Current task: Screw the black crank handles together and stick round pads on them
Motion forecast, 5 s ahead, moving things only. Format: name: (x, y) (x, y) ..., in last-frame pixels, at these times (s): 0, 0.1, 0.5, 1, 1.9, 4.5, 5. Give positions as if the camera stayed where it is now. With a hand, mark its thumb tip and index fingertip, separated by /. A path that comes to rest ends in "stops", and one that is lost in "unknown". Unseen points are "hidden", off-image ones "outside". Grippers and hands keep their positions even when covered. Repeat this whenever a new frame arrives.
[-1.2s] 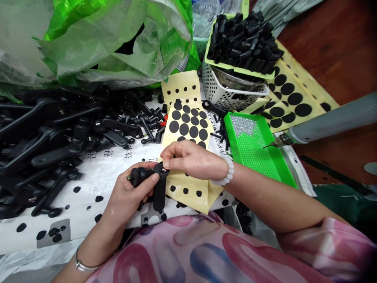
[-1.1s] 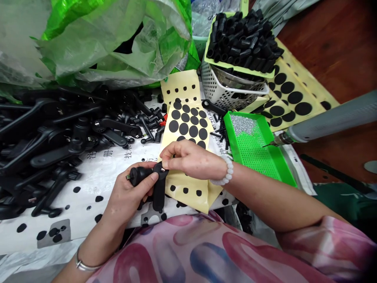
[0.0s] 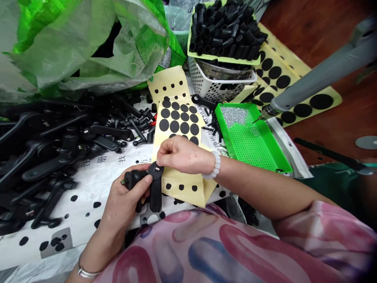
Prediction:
black crank handle with knob: (148, 180) (149, 180) (150, 181) (148, 183) (145, 179) outside hidden
left hand: (152, 174)/(148, 166) (152, 174)/(148, 166) (155, 176)/(149, 168) (153, 180)/(147, 168) (147, 175)/(143, 165) (68, 261)/outside unknown
right hand: (161, 160)/(160, 165) (161, 161)/(161, 165) (165, 165)/(163, 167) (159, 168)/(163, 151) (158, 166)/(152, 162) (140, 213)/(140, 189) (119, 226)/(124, 196)

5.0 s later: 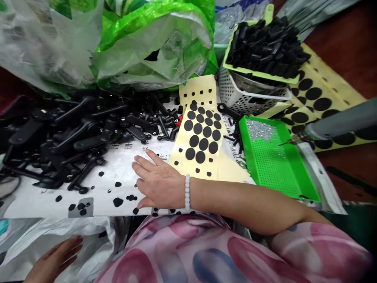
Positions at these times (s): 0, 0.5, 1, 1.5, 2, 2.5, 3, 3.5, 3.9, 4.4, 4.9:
black crank arm with round head: hidden hidden hidden hidden hidden (158, 119) (194, 139) (194, 142) (193, 144) (190, 146) (188, 147)
round black adhesive pad: (200, 157) (200, 157) (200, 157) (199, 159) (207, 152) (210, 148) (199, 137) (199, 139) (198, 141) (197, 144) (192, 144)
right hand: (135, 207)/(142, 182) (207, 154)/(205, 154) (202, 156)/(200, 156) (204, 159)/(201, 164) (217, 154)/(215, 160) (218, 151)/(217, 154) (205, 136)/(200, 135) (206, 137)/(199, 138) (202, 138)/(201, 140) (203, 140)/(201, 145) (199, 142)/(198, 146)

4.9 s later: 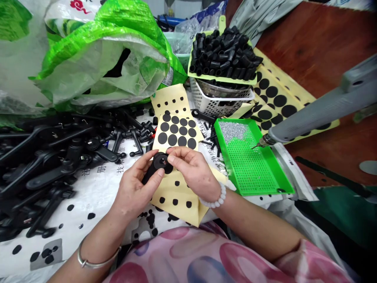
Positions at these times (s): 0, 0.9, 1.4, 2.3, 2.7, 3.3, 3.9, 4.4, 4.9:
black crank arm with round head: (155, 166) (157, 169) (159, 168) (155, 177) (130, 183) (106, 193) stops
round black adhesive pad: (161, 161) (160, 163) (161, 163) (159, 168) (134, 174) hidden hidden hidden hidden
round black adhesive pad: (168, 168) (168, 168) (168, 168) (168, 168) (168, 168) (168, 168) (168, 168) (168, 176) (178, 171)
left hand: (163, 170)/(157, 152) (166, 175)/(158, 156) (162, 168)/(158, 156) (141, 162)/(157, 161) (131, 170)/(133, 167) (152, 180)/(148, 163) (165, 185)/(163, 167) (164, 185)/(163, 168) (141, 148)/(135, 138)
right hand: (168, 157)/(169, 161) (169, 157)/(169, 160) (169, 158)/(170, 163) (154, 179)/(159, 163) (174, 164)/(169, 159) (170, 166)/(170, 169) (169, 165)/(171, 168) (176, 176)/(176, 182) (189, 173)/(187, 177)

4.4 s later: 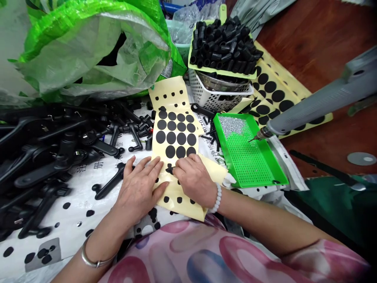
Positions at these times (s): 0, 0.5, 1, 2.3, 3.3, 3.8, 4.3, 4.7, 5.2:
black crank arm with round head: hidden hidden (141, 135) (166, 162) (163, 163) (159, 165) (160, 161) (158, 161) (155, 167)
round black adhesive pad: (170, 170) (184, 164) (193, 149) (179, 158) (171, 160) (168, 159) (167, 158) (164, 158) (163, 160)
left hand: (165, 179)/(163, 162) (140, 142)/(133, 132) (145, 139)/(143, 127) (167, 169)/(167, 149) (165, 163)/(163, 152) (159, 157)/(159, 152) (159, 158)/(156, 151) (157, 159)/(153, 151) (153, 157)/(154, 152)
right hand: (177, 170)/(177, 177) (192, 167)/(190, 171) (192, 151)/(189, 150) (181, 153)/(182, 155) (173, 155)/(175, 159) (170, 155)/(171, 158) (172, 153)/(172, 158) (170, 155)/(170, 159) (162, 150)/(167, 153)

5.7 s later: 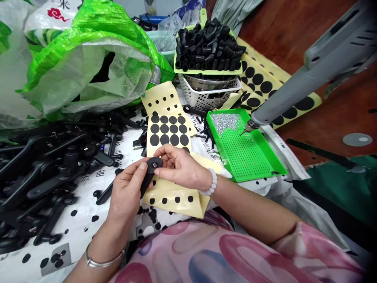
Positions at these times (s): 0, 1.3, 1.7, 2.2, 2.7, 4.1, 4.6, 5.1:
black crank arm with round head: (150, 173) (156, 172) (157, 174) (155, 175) (153, 171) (153, 176) (156, 180) (90, 184)
round black adhesive pad: (155, 164) (158, 164) (159, 167) (157, 163) (159, 163) (157, 167) (158, 176) (96, 176)
left hand: (146, 162)/(151, 159) (155, 169)/(152, 158) (158, 173)/(155, 162) (152, 170)/(150, 158) (158, 176)/(148, 159) (150, 170)/(151, 162) (155, 178)/(158, 169) (100, 184)/(86, 168)
right hand: (155, 173)/(154, 160) (166, 165)/(163, 161) (169, 167)/(165, 169) (169, 167)/(163, 161) (166, 165)/(169, 165) (152, 160)/(160, 160) (162, 181)/(159, 175) (173, 155)/(174, 158)

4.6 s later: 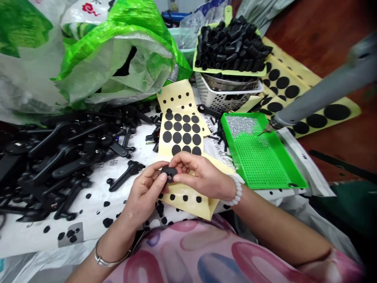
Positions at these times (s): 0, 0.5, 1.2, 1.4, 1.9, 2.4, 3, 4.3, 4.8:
black crank arm with round head: (167, 175) (105, 171) hidden hidden hidden hidden hidden hidden hidden
round black adhesive pad: (169, 172) (110, 165) hidden hidden hidden hidden hidden hidden hidden
round black adhesive pad: (176, 150) (176, 150) (176, 150) (176, 150) (176, 150) (176, 150) (173, 153) (182, 166) (180, 164)
left hand: (166, 173)/(168, 165) (113, 173)/(102, 156) (124, 172)/(111, 155) (121, 173)/(111, 155) (122, 174)/(109, 154) (171, 171)/(169, 152) (172, 172)/(168, 155) (137, 147)/(139, 143) (105, 159)/(99, 148)
right hand: (173, 177)/(170, 171) (186, 153)/(185, 156) (146, 211)/(147, 198) (123, 231)/(125, 204) (138, 201)/(147, 181) (177, 150)/(173, 145) (176, 149)/(178, 155) (190, 168)/(188, 170) (189, 167)/(187, 168)

